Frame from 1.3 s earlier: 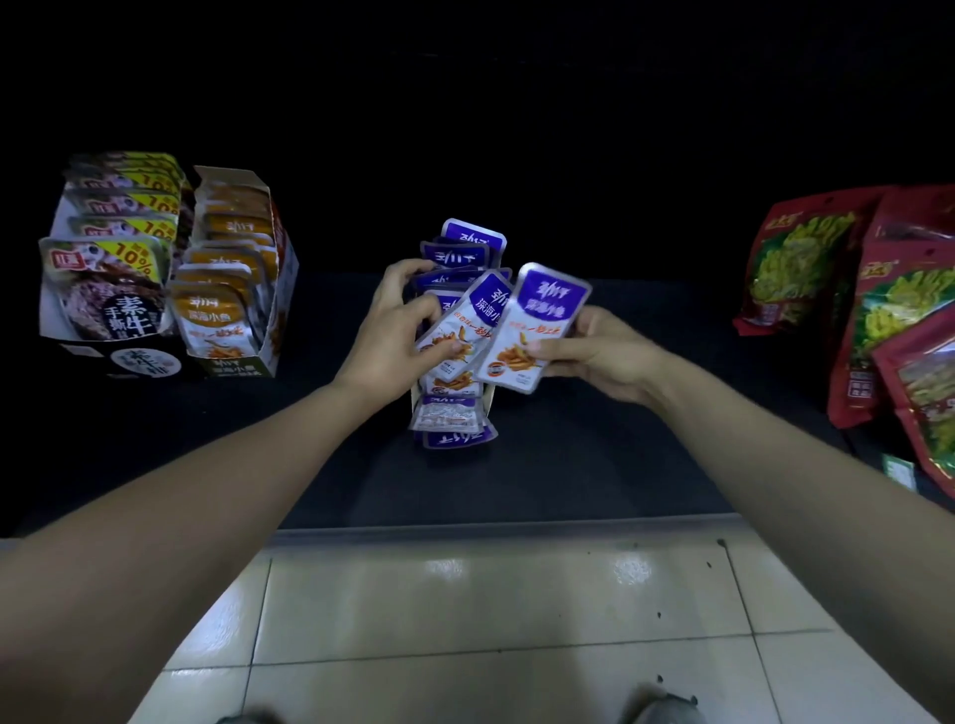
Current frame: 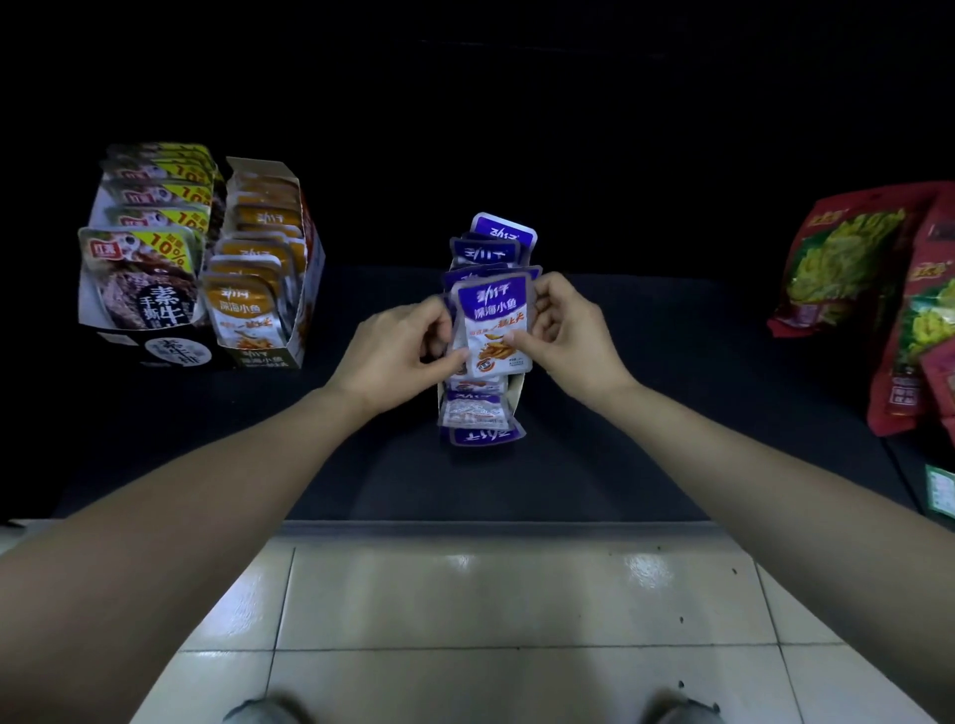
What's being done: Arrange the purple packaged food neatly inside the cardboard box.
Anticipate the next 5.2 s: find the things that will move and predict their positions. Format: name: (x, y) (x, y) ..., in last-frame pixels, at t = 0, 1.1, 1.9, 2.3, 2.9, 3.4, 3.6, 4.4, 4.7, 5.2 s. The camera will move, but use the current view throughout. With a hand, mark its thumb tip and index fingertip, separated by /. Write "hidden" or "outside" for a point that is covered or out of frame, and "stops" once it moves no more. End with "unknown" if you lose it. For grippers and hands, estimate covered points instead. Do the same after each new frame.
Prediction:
purple and white snack packet: (475, 406) (481, 363) (492, 340) (508, 341) (482, 341) (470, 369) hidden hidden hidden hidden
purple and white snack packet: (485, 433) (485, 433) (485, 433) (485, 433) (485, 433) (476, 428) (489, 363) (477, 386) hidden hidden
left hand: (465, 354)/(447, 337) (464, 340)/(457, 364) (453, 342)/(448, 333) (459, 358)/(452, 315) (472, 349)/(463, 313) (465, 369)/(466, 326) (449, 342)/(452, 314) (481, 353)/(424, 266) (486, 299)/(453, 251) (467, 286)/(451, 255)
right hand: (507, 335)/(523, 308) (507, 368)/(502, 376) (518, 349)/(527, 334) (535, 321)/(528, 308) (516, 359)/(537, 363) (497, 433)/(495, 413) (516, 359)/(526, 361) (486, 353)/(557, 269) (500, 338)/(533, 261) (485, 321)/(512, 255)

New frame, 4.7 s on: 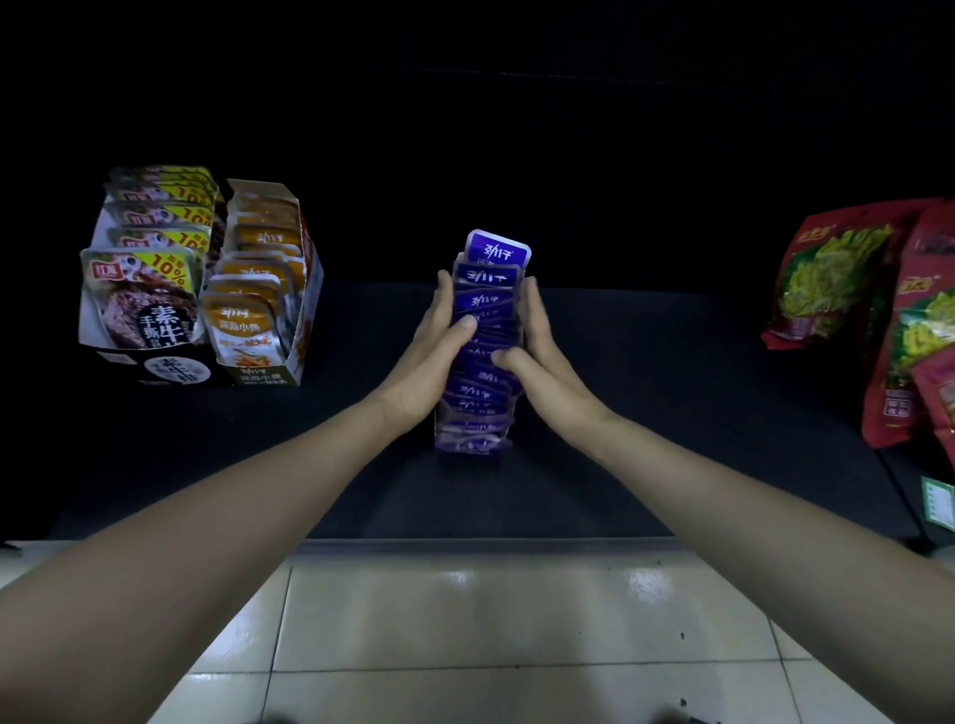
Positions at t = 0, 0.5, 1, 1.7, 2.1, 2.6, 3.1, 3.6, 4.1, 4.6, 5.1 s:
cardboard box of purple snack packets: (482, 351) (479, 353) (480, 355) (477, 353) (476, 353) (477, 353) (383, 312) (336, 297) (338, 294) stops
left hand: (483, 317)/(450, 270) (464, 304)/(449, 273) (469, 294)/(436, 274) (458, 337)/(429, 308) (467, 343)/(433, 299) (460, 343)/(438, 316) (332, 332)/(358, 331) (334, 351)/(325, 324) (319, 342)/(282, 295) (324, 345)/(285, 286) (337, 370)/(316, 296)
right hand: (497, 354)/(529, 278) (482, 339)/(508, 273) (487, 322)/(514, 267) (489, 364)/(505, 307) (476, 372)/(499, 310) (471, 365)/(515, 317) (378, 321)/(406, 303) (339, 325)/(361, 297) (347, 317)/(373, 280) (331, 317)/(373, 269) (358, 307)/(351, 295)

